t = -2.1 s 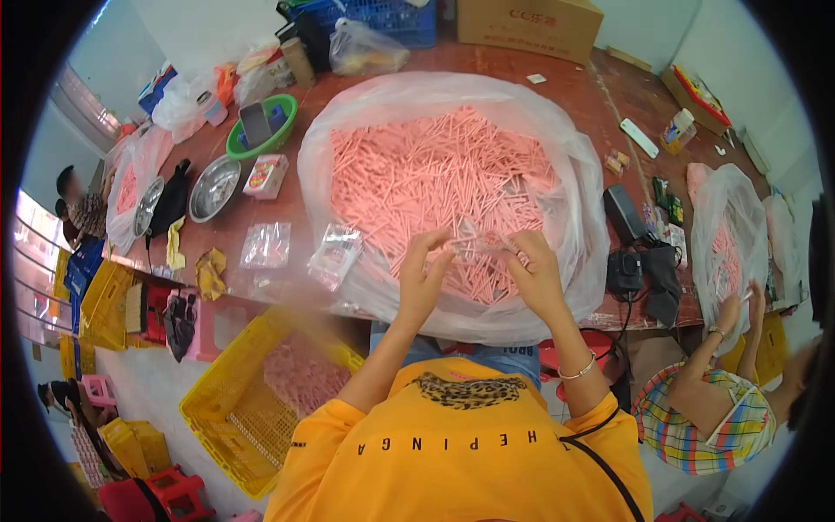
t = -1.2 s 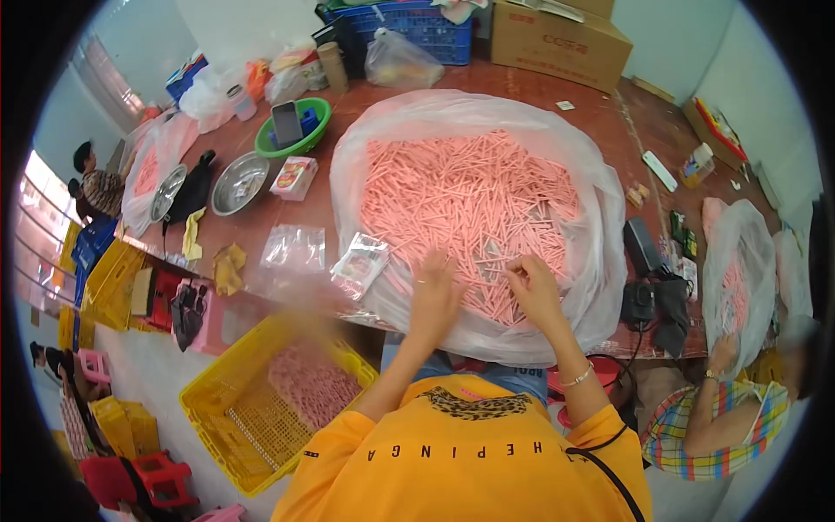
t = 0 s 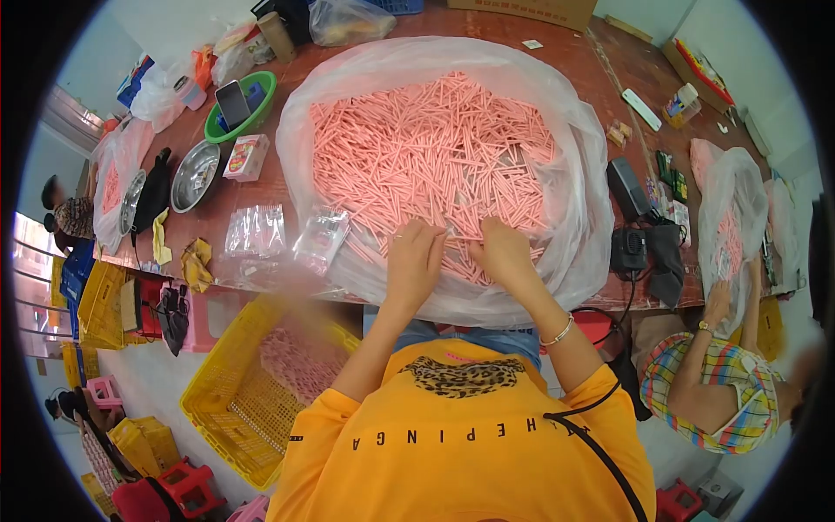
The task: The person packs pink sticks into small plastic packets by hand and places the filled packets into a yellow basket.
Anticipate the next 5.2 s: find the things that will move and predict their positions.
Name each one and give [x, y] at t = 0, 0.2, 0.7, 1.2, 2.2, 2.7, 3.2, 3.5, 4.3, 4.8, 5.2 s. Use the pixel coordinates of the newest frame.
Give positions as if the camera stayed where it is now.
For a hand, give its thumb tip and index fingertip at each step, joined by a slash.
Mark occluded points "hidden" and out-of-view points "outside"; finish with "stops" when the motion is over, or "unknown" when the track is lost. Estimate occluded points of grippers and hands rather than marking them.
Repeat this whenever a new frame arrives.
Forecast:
bunch of pink sticks: hidden [475, 209] [480, 219] [498, 237] [498, 233] [512, 226] [500, 224] [523, 225] [523, 234] [525, 239] [511, 245]
left hand: [441, 239]/[441, 232] [437, 234]/[439, 228] [467, 214]/[466, 205] [496, 252]/[506, 226] [457, 235]/[460, 217] [462, 233]/[463, 219] [481, 243]/[487, 220] [461, 222]/[453, 197] [464, 242]/[467, 217] [465, 271]/[465, 262] [470, 267]/[462, 264]
right hand: [471, 243]/[487, 236] [484, 227]/[494, 224] [476, 234]/[470, 216] [471, 240]/[471, 229] [490, 218]/[487, 238] [517, 200]/[509, 209] [492, 219]/[486, 205] [515, 212]/[501, 210] [499, 223]/[491, 228] [506, 228]/[504, 243] [491, 239]/[491, 248]

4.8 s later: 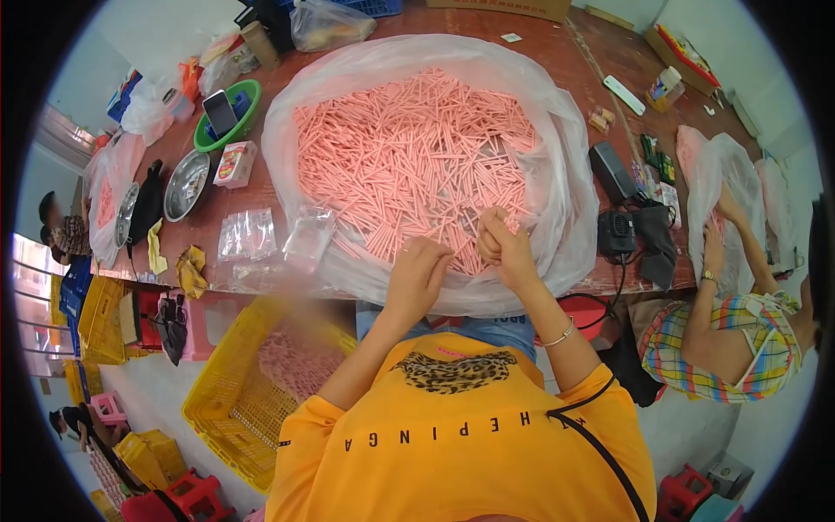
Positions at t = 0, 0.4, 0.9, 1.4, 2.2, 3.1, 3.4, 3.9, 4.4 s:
small printed plastic packet: [309, 238] [309, 238] [309, 238] [309, 238] [309, 238] [376, 239] [442, 248] [446, 250] [461, 262]
bunch of pink sticks: [506, 224] [494, 233] [492, 236] [491, 236] [484, 238] [480, 225] [490, 239] [499, 233] [490, 226]
left hand: [448, 260]/[448, 251] [455, 257]/[447, 255] [456, 251]/[453, 239] [458, 254]/[456, 241] [476, 266]/[489, 239] [373, 229]/[368, 232] [443, 246]/[438, 237] [436, 243]/[440, 238] [441, 249]/[452, 252]
right hand: [486, 215]/[485, 230] [473, 228]/[474, 237] [471, 228]/[473, 242] [471, 228]/[475, 241] [464, 232]/[462, 237] [455, 225]/[451, 229] [463, 239]/[462, 234] [469, 230]/[463, 234] [510, 184]/[478, 203]

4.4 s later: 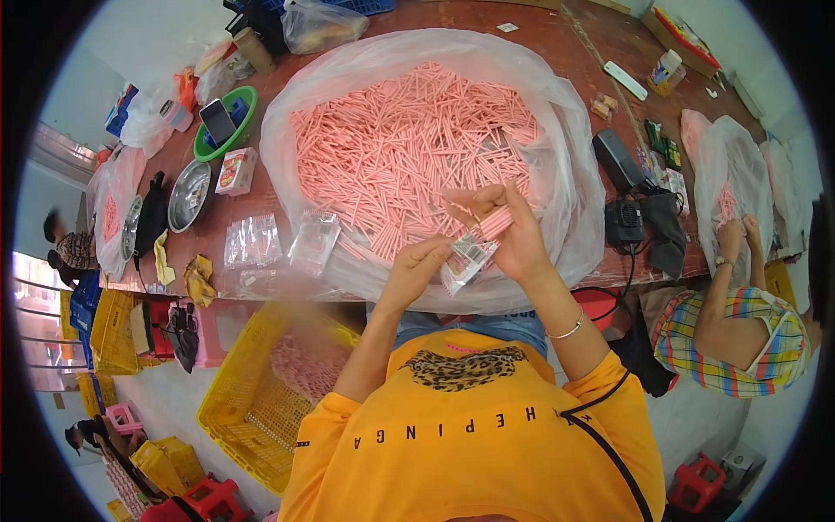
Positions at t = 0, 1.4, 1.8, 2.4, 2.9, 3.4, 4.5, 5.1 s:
small printed plastic packet: [466, 261] [451, 259] [455, 223] [263, 240] [273, 237] stops
bunch of pink sticks: [494, 223] [474, 247] hidden hidden hidden hidden hidden hidden
bunch of pink sticks: hidden hidden hidden hidden hidden hidden [468, 222] [485, 205]
left hand: [446, 248]/[457, 250] [440, 241]/[450, 241] [430, 229]/[433, 213] [275, 237]/[251, 228] [414, 240]/[410, 225] [455, 243]/[457, 230] [440, 253]/[439, 245] [436, 226]/[433, 215]
right hand: [513, 179]/[481, 200] [465, 240]/[444, 222] [472, 230]/[473, 217] [466, 234]/[472, 226] [467, 248]/[488, 227] [502, 199]/[491, 175] [458, 228]/[475, 222] [473, 200]/[462, 204]

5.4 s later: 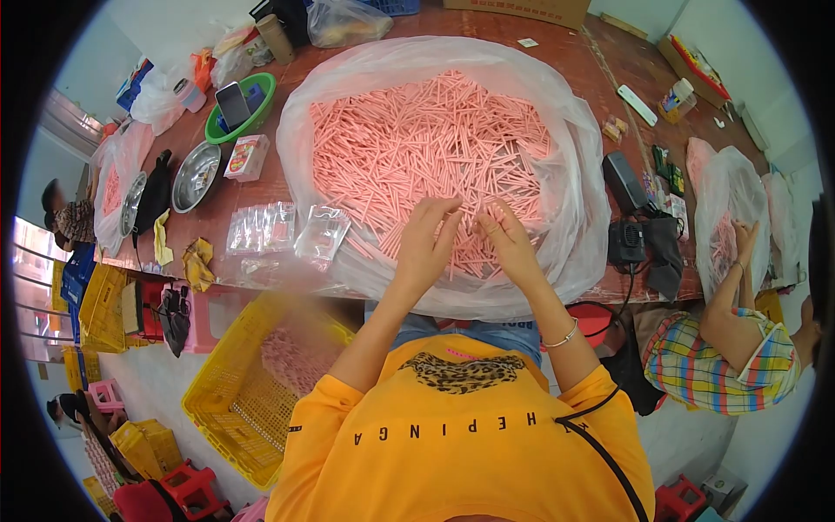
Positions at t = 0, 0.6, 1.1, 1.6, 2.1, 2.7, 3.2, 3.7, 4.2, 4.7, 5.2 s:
small printed plastic packet: [322, 235] [322, 235] [322, 235] [322, 235] [326, 235] [464, 256] [473, 260] [471, 261] [472, 255] [476, 226] [277, 217]
bunch of pink sticks: [494, 214] [490, 238] [503, 237] [492, 249] [499, 245] [516, 239] [510, 230] [518, 221] [504, 243] hidden hidden
left hand: [455, 218]/[457, 203] [478, 241]/[489, 219] [463, 237]/[458, 211] [437, 265]/[435, 233] [306, 225]/[302, 222] [457, 242]/[456, 247] [462, 249]/[465, 252] [457, 248]/[459, 258] [461, 245]/[465, 249] [453, 234]/[454, 218] [279, 229]/[271, 231]
right hand: [480, 216]/[479, 220] [472, 237]/[466, 236] [478, 221]/[474, 220] [471, 240]/[471, 247] [473, 235]/[468, 247] [491, 236]/[489, 247] [530, 191]/[489, 204] [537, 184]/[499, 185] [478, 215]/[453, 206] [484, 236]/[487, 222] [463, 240]/[463, 237]

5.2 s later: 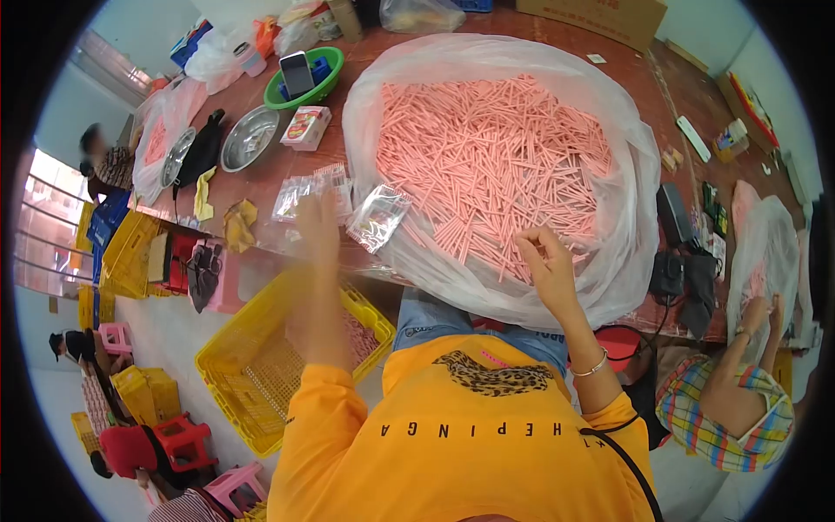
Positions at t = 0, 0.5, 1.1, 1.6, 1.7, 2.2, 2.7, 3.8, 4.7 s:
stack of filled packets: [305, 197] [318, 199] [319, 190] [491, 237] [490, 238] [489, 234] [490, 241] [490, 262] [295, 362]
left hand: [333, 202]/[324, 203] [321, 193]/[283, 187] [340, 189]/[332, 172] [511, 264]/[488, 213] [508, 263]/[488, 216] [502, 259]/[484, 212] [500, 278]/[470, 184] [472, 276]/[501, 242] [307, 378]/[308, 368]
right hand: [521, 244]/[522, 241] [522, 251]/[522, 252] [513, 251]/[517, 246] [491, 264]/[500, 224] [491, 265]/[499, 224] [507, 256]/[515, 234] [480, 267]/[487, 229] [478, 273]/[478, 239] [486, 257]/[482, 250]

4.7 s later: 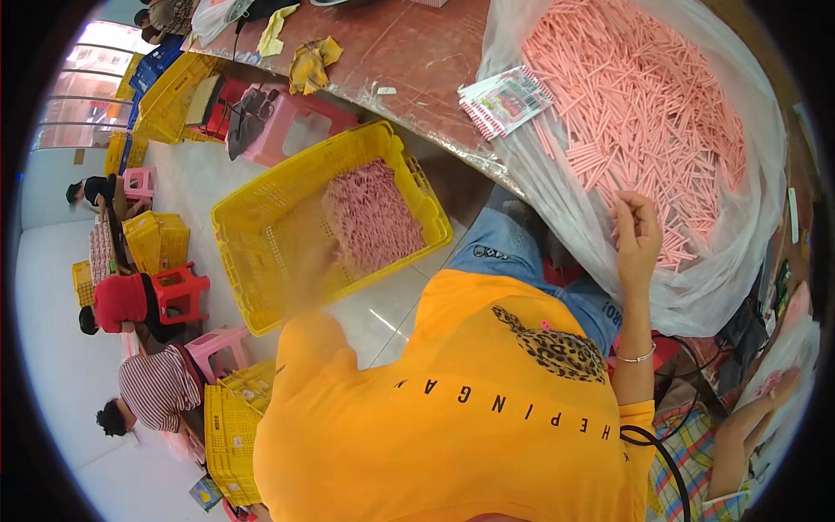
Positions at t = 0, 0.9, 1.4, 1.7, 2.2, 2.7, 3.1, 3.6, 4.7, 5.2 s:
stack of filled packets: [326, 235] [339, 263] [342, 262] [346, 266] [341, 273] [355, 267] [363, 265] hidden hidden hidden
left hand: [334, 257]/[338, 246] [335, 272]/[338, 264] [339, 265]/[343, 261] [343, 285]/[355, 262] [346, 278]/[340, 273] [373, 288]/[370, 273] [381, 282]/[376, 275] [424, 245]/[412, 234] [651, 273]/[659, 266] [669, 403]/[696, 415]
right hand: [620, 205]/[618, 195] [621, 207]/[618, 197] [625, 209]/[621, 195] [627, 209]/[623, 194] [626, 208]/[624, 193] [619, 211]/[618, 198] [617, 210]/[616, 197] [621, 213]/[619, 201] [655, 218]/[650, 213] [660, 197]/[654, 193]

